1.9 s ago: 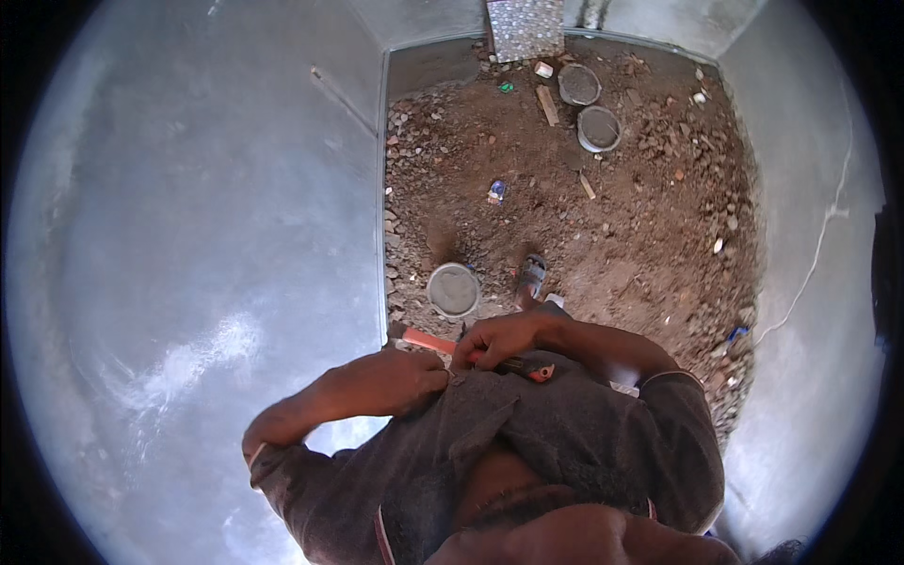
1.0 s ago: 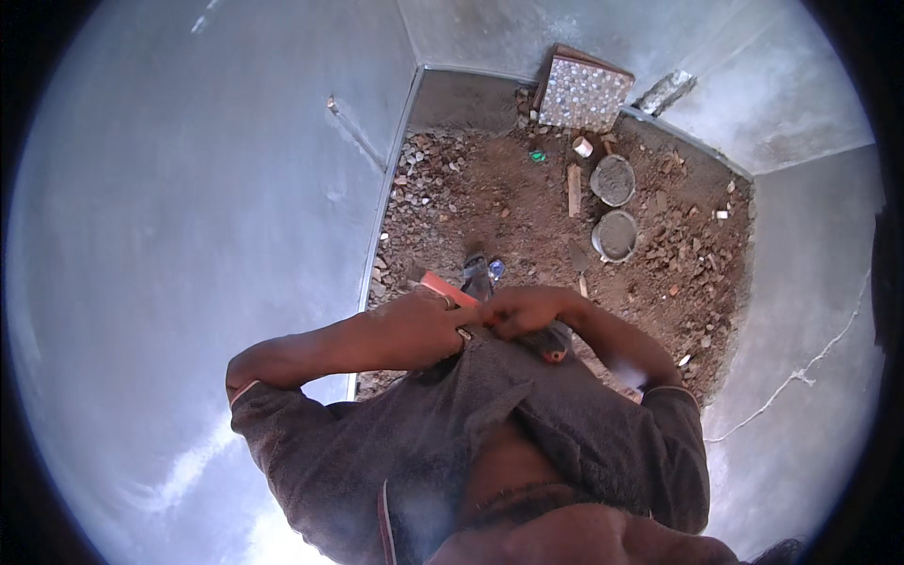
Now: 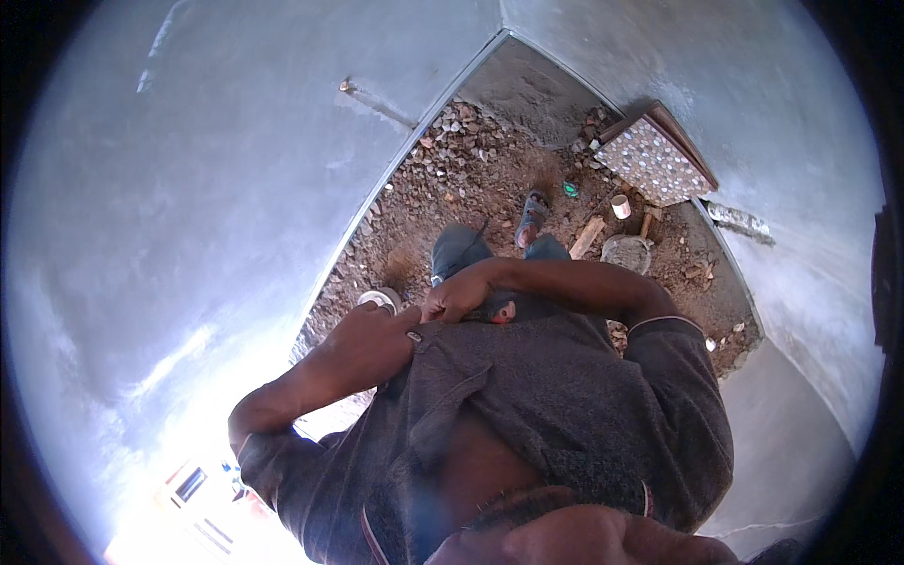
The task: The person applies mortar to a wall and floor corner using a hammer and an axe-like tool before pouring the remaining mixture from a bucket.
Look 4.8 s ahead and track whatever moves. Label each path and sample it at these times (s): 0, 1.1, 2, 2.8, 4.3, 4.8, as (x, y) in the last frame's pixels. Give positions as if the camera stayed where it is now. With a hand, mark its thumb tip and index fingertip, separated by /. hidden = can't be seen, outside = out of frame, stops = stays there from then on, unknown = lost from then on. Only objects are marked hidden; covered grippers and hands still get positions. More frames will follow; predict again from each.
orange-handled hammer: (459, 308) (474, 256) (469, 268) (548, 148) (468, 63) (457, 53)
left hand: (395, 350)/(392, 345) (435, 303)/(451, 289) (436, 331)/(437, 320) (384, 86)/(386, 90) (396, 106)/(428, 78) (376, 106)/(369, 86)
right hand: (443, 334)/(432, 339) (508, 287)/(487, 288) (504, 293)/(489, 298) (542, 166)/(548, 121) (488, 89)/(470, 89) (471, 77)/(458, 81)

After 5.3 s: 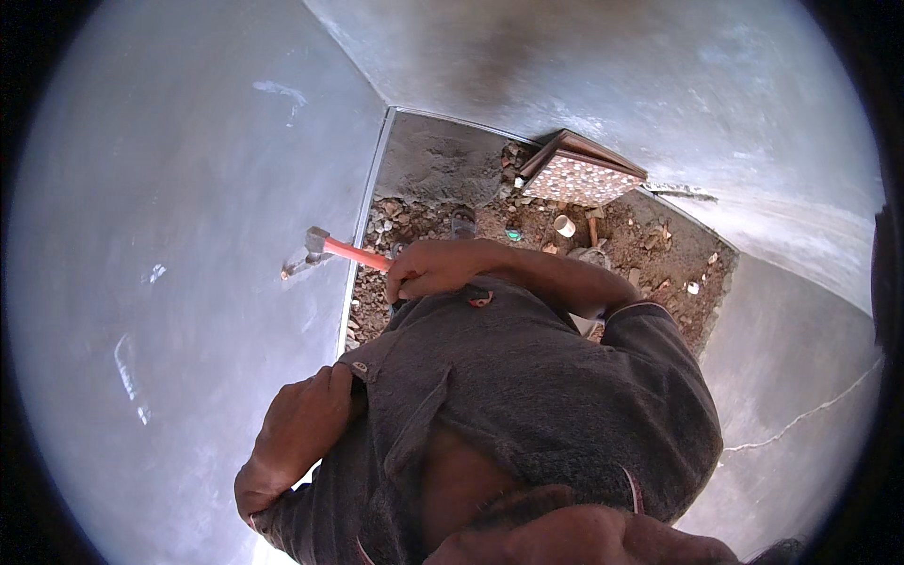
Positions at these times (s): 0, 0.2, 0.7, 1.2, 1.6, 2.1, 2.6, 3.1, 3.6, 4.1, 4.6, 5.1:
orange-handled hammer: (388, 266) (391, 265) (364, 254) (452, 209) (503, 200) (483, 205) (473, 217) (470, 221) (397, 244) (363, 270) (344, 272) (347, 275)
small black pouch: hidden (358, 399) (308, 318) (427, 242) (469, 219) (451, 232) (457, 256) (435, 243) (371, 271) (342, 295) (316, 311) (306, 306)
left hand: (342, 394)/(333, 385) (356, 397)/(350, 380) (263, 302)/(265, 292) (356, 433)/(365, 411) (387, 385)/(392, 373) (451, 260)/(454, 245) (436, 255)/(441, 246) (372, 262)/(375, 232) (377, 283)/(378, 254) (326, 312)/(337, 283) (283, 325)/(300, 286) (292, 328)/(284, 296)
right hand: (405, 297)/(394, 298) (408, 299)/(395, 299) (375, 307)/(367, 296) (442, 248)/(450, 243) (486, 230)/(502, 233) (469, 241)/(477, 237) (463, 246)/(473, 244) (457, 245)/(469, 249) (387, 270)/(399, 268) (355, 296)/(369, 292) (335, 298)/(343, 291) (343, 304)/(342, 294)

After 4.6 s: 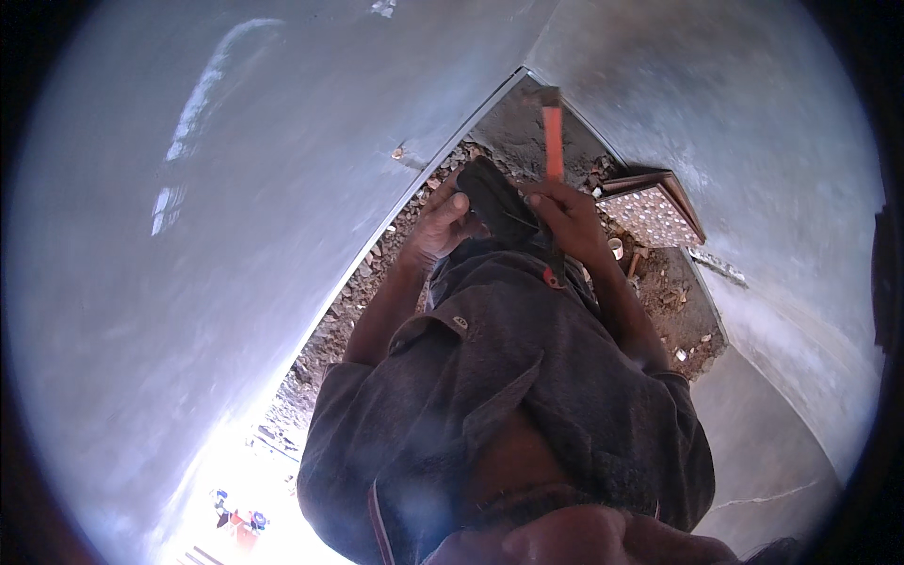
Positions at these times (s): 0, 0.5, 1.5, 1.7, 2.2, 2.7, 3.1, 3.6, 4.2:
orange-handled hammer: (555, 178) (560, 182) (471, 359) (479, 328) (645, 207) (612, 222) (572, 241) (555, 289) (557, 172)
small black pouch: (497, 201) (503, 188) (503, 182) (482, 191) (415, 330) (499, 306) hidden hidden hidden
left hand: (463, 193)/(481, 166) (505, 200)/(492, 162) (498, 164)/(507, 154) (459, 180)/(486, 153) (367, 378)/(451, 321) (465, 323)/(537, 301) (567, 262)/(593, 253) (486, 285)/(484, 281) (501, 205)/(498, 212)
right hand: (534, 198)/(530, 196) (537, 208)/(533, 198) (493, 380)/(468, 367) (509, 349)/(482, 339) (632, 221)/(652, 182) (609, 228)/(613, 213) (570, 248)/(575, 239) (555, 295)/(559, 287) (552, 172)/(555, 171)

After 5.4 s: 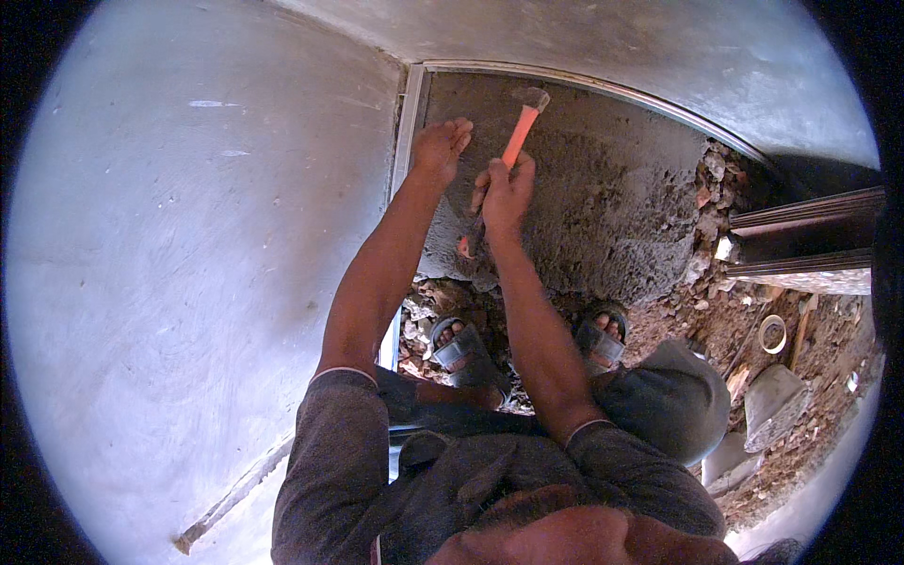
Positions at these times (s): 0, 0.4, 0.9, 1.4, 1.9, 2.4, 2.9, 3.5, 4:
orange-handled hammer: (503, 168) (510, 167) (519, 165) (523, 163) (498, 160) (470, 168) (473, 162) (464, 162) (473, 160)
left hand: (443, 124)/(451, 120) (440, 108)/(445, 104) (436, 103)/(443, 100) (437, 95)/(436, 93) (433, 95)/(431, 94) (432, 96)/(429, 95) (440, 100)/(434, 96) (433, 98)/(431, 100) (445, 102)/(444, 102)
right hand: (491, 162)/(498, 156) (504, 159)/(511, 156) (509, 158)/(519, 153) (514, 159)/(520, 153) (499, 155)/(505, 143) (474, 161)/(477, 146) (472, 158)/(479, 143) (468, 155)/(478, 140) (474, 155)/(486, 137)

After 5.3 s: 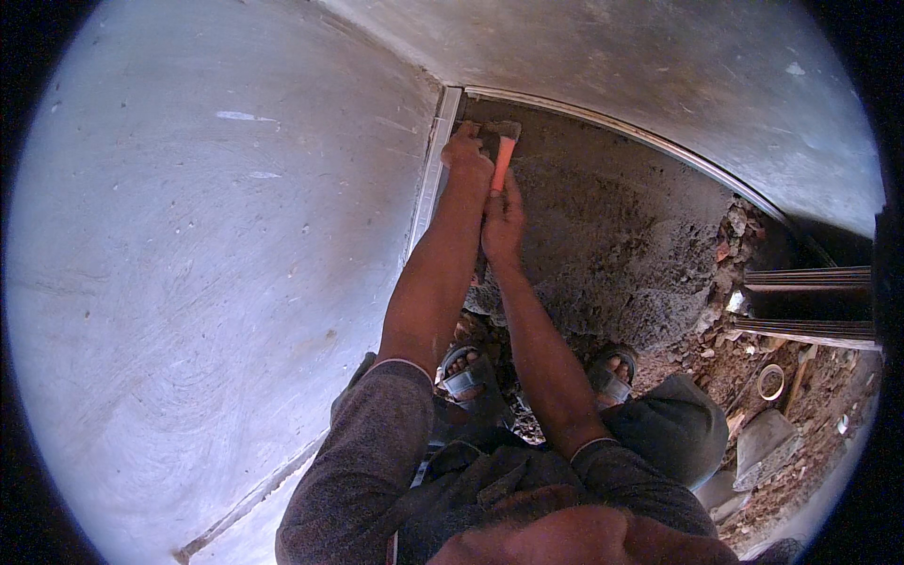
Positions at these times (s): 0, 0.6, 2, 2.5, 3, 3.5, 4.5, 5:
orange-handled hammer: (496, 195) (525, 199) (532, 197) (532, 197) (532, 197) (532, 197) (539, 193) (491, 198)
left hand: (470, 125)/(471, 123) (479, 125)/(480, 126) (467, 149)/(452, 127) (466, 140)/(461, 130) (460, 147)/(466, 136) (483, 180)/(481, 169) (440, 163)/(451, 158) (448, 164)/(460, 160)
right hand: (494, 192)/(506, 173) (519, 158)/(521, 135) (485, 129)/(478, 123) (468, 131)/(470, 124) (484, 130)/(475, 123) (475, 124)/(474, 121) (538, 187)/(562, 173) (506, 180)/(519, 162)

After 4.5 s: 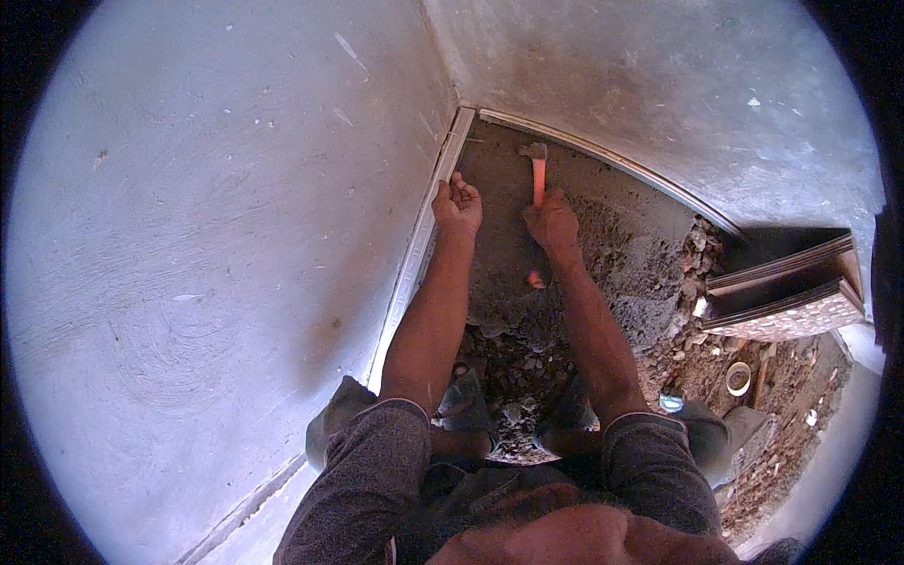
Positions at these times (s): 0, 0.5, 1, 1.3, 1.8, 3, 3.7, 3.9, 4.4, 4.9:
orange-handled hammer: (537, 209) (500, 207) (513, 212) (515, 210) (501, 210) (533, 209) (543, 214) (543, 214) (543, 214) (545, 190)
left hand: (438, 180)/(449, 176) (444, 182)/(456, 179) (425, 182)/(443, 173) (422, 189)/(444, 181) (425, 190)/(447, 182) (449, 199)/(455, 191) (444, 197)/(463, 191) (446, 193)/(463, 192) (444, 195)/(463, 191) (449, 189)/(471, 190)
right hand: (529, 208)/(551, 197) (508, 195)/(518, 182) (515, 203)/(521, 190) (513, 204)/(520, 189) (499, 205)/(510, 187) (535, 205)/(538, 188) (465, 136)/(467, 130) (467, 136)/(467, 128) (485, 153)/(492, 141) (535, 191)/(548, 182)

